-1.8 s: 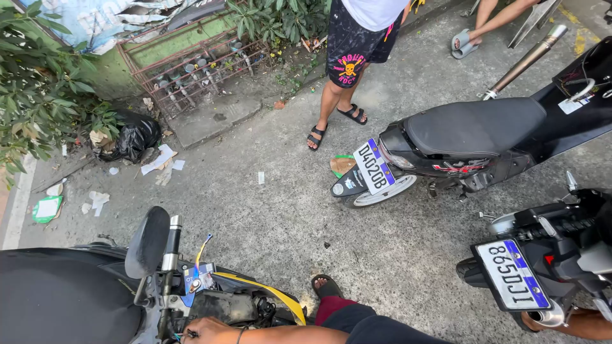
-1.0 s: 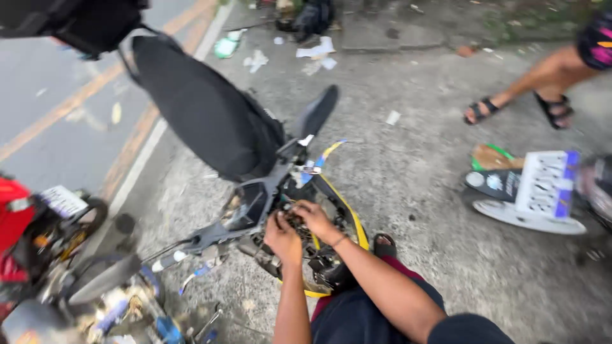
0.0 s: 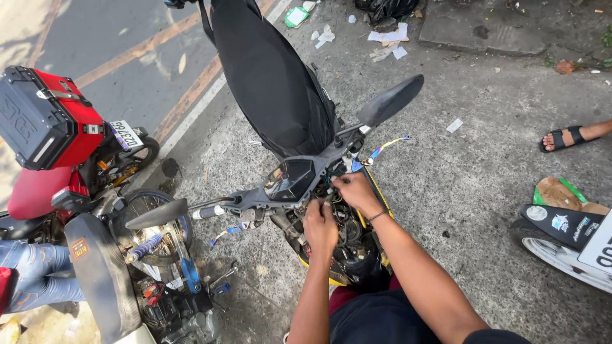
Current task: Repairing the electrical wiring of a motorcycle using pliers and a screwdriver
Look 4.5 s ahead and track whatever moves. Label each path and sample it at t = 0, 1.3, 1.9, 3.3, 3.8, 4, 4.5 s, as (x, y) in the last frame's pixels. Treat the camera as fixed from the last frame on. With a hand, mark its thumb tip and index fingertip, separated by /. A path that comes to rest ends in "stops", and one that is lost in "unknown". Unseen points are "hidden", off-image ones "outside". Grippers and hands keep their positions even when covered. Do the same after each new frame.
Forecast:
yellow-handled cutting pliers: hidden (371, 181) (359, 189) (341, 211) (340, 208) (344, 211) (347, 219)
left hand: (325, 205)/(328, 204) (330, 179)/(331, 176) (334, 196)/(334, 193) (326, 201)/(327, 198) (329, 203)/(331, 198) (331, 201)/(332, 202) (330, 204)/(332, 210)
right hand: (334, 183)/(335, 191) (365, 185)/(364, 180) (346, 194)/(343, 191) (338, 213)/(342, 212) (338, 212)/(342, 212) (341, 213)/(344, 211) (347, 223)/(344, 222)

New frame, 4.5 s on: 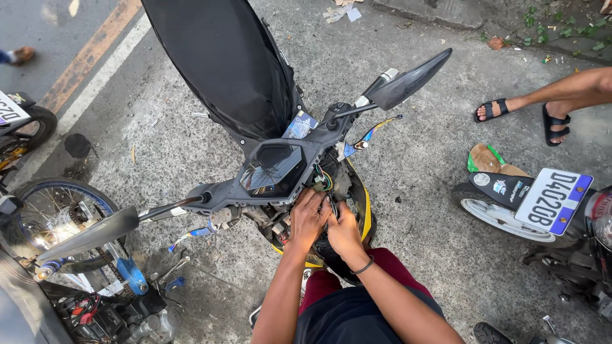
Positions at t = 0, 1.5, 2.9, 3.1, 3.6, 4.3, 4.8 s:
yellow-handled cutting pliers: (335, 209) (347, 212) (319, 215) (321, 216) (326, 210) (319, 206) (317, 211)
left hand: (325, 199)/(326, 204) (319, 210)/(316, 210) (306, 223)/(304, 221) (307, 222)/(305, 219) (310, 210)/(314, 199) stops
right hand: (336, 214)/(331, 212) (345, 196)/(340, 201) (312, 219)/(312, 220) (315, 221)/(314, 223) (318, 210)/(324, 220) (318, 218)/(323, 209) (313, 212)/(316, 221)

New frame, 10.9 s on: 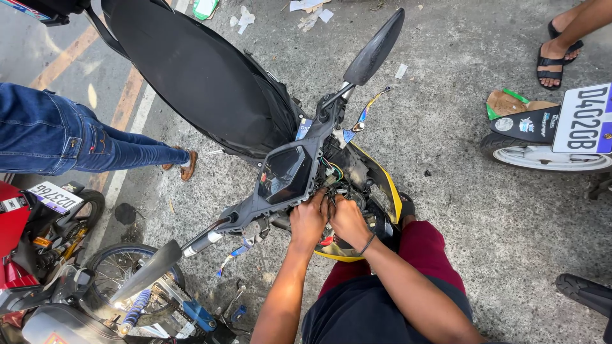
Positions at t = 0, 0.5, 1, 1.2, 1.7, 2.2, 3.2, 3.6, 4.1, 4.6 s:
yellow-handled cutting pliers: hidden hidden hidden hidden (330, 202) (389, 233) (359, 199) (360, 198) (358, 196) (366, 186)
left hand: (324, 201)/(325, 192) (318, 204)/(325, 193) (321, 203)/(322, 193) (322, 203)/(322, 193) (323, 203)/(323, 194) (326, 204)/(326, 201) (337, 208)/(330, 208) (333, 205)/(338, 203) (338, 205)/(341, 199) (338, 195)/(340, 194)
right hand: (331, 205)/(332, 210) (332, 207)/(332, 211) (334, 211)/(334, 208) (332, 213)/(332, 209) (329, 209)/(328, 216) (389, 212)/(386, 216) (328, 198)/(340, 193) (328, 197)/(339, 191) (328, 198)/(339, 193) (335, 191)/(346, 187)

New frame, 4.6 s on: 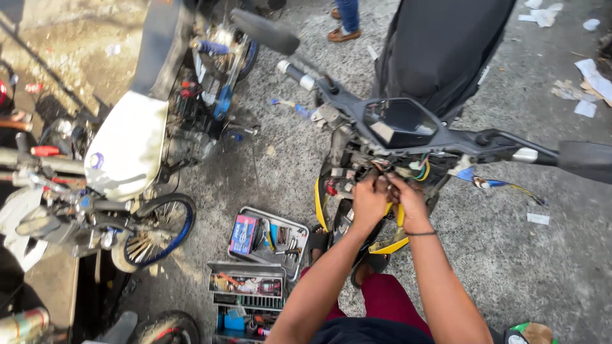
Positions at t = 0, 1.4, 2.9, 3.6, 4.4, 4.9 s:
yellow-handled cutting pliers: (394, 207) (291, 261) stops
black and yellow screwdriver: hidden (277, 253) (301, 144) (300, 142) (290, 135) (298, 129)
left hand: (382, 179)/(384, 182) (280, 252)/(278, 258) (308, 120)/(313, 106) (314, 116)/(318, 101) (306, 114)/(315, 102) (313, 113)/(322, 105)
right hand: (387, 174)/(396, 184) (321, 269)/(321, 268) (304, 150)/(298, 146) (309, 144)/(295, 147) (291, 136)/(292, 132) (289, 129)/(299, 126)

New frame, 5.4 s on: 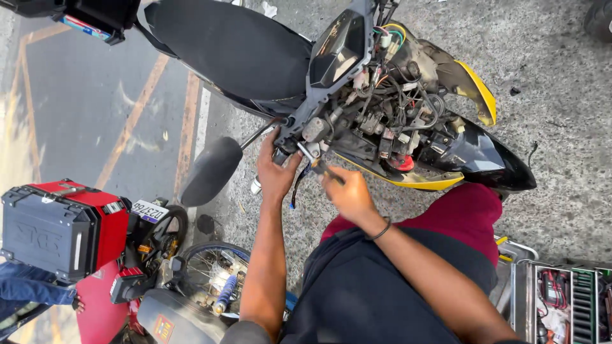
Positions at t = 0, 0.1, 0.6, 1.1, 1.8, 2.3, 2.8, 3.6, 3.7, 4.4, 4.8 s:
black and yellow screwdriver: (320, 166) (321, 168) (322, 169) (326, 165) (327, 166) (328, 170) (330, 176) (332, 175) (336, 171) (337, 178) (339, 180)
left hand: (302, 155)/(278, 128) (302, 157)/(277, 129) (292, 154)/(276, 150) (285, 154)/(275, 143) (287, 152)/(273, 144) (319, 162)/(316, 165) (328, 164)/(323, 156) (328, 166)/(306, 159) (332, 166)/(305, 160) (332, 163)/(308, 163) (310, 149)/(306, 151)
right hand: (320, 180)/(323, 170) (321, 182)/(326, 165) (326, 184)/(327, 161) (330, 178)/(329, 168) (329, 175)/(331, 166) (326, 178)/(329, 157) (329, 180)/(341, 171) (341, 180)/(344, 173) (342, 181)/(348, 170) (348, 172)/(344, 169) (349, 182)/(341, 182)

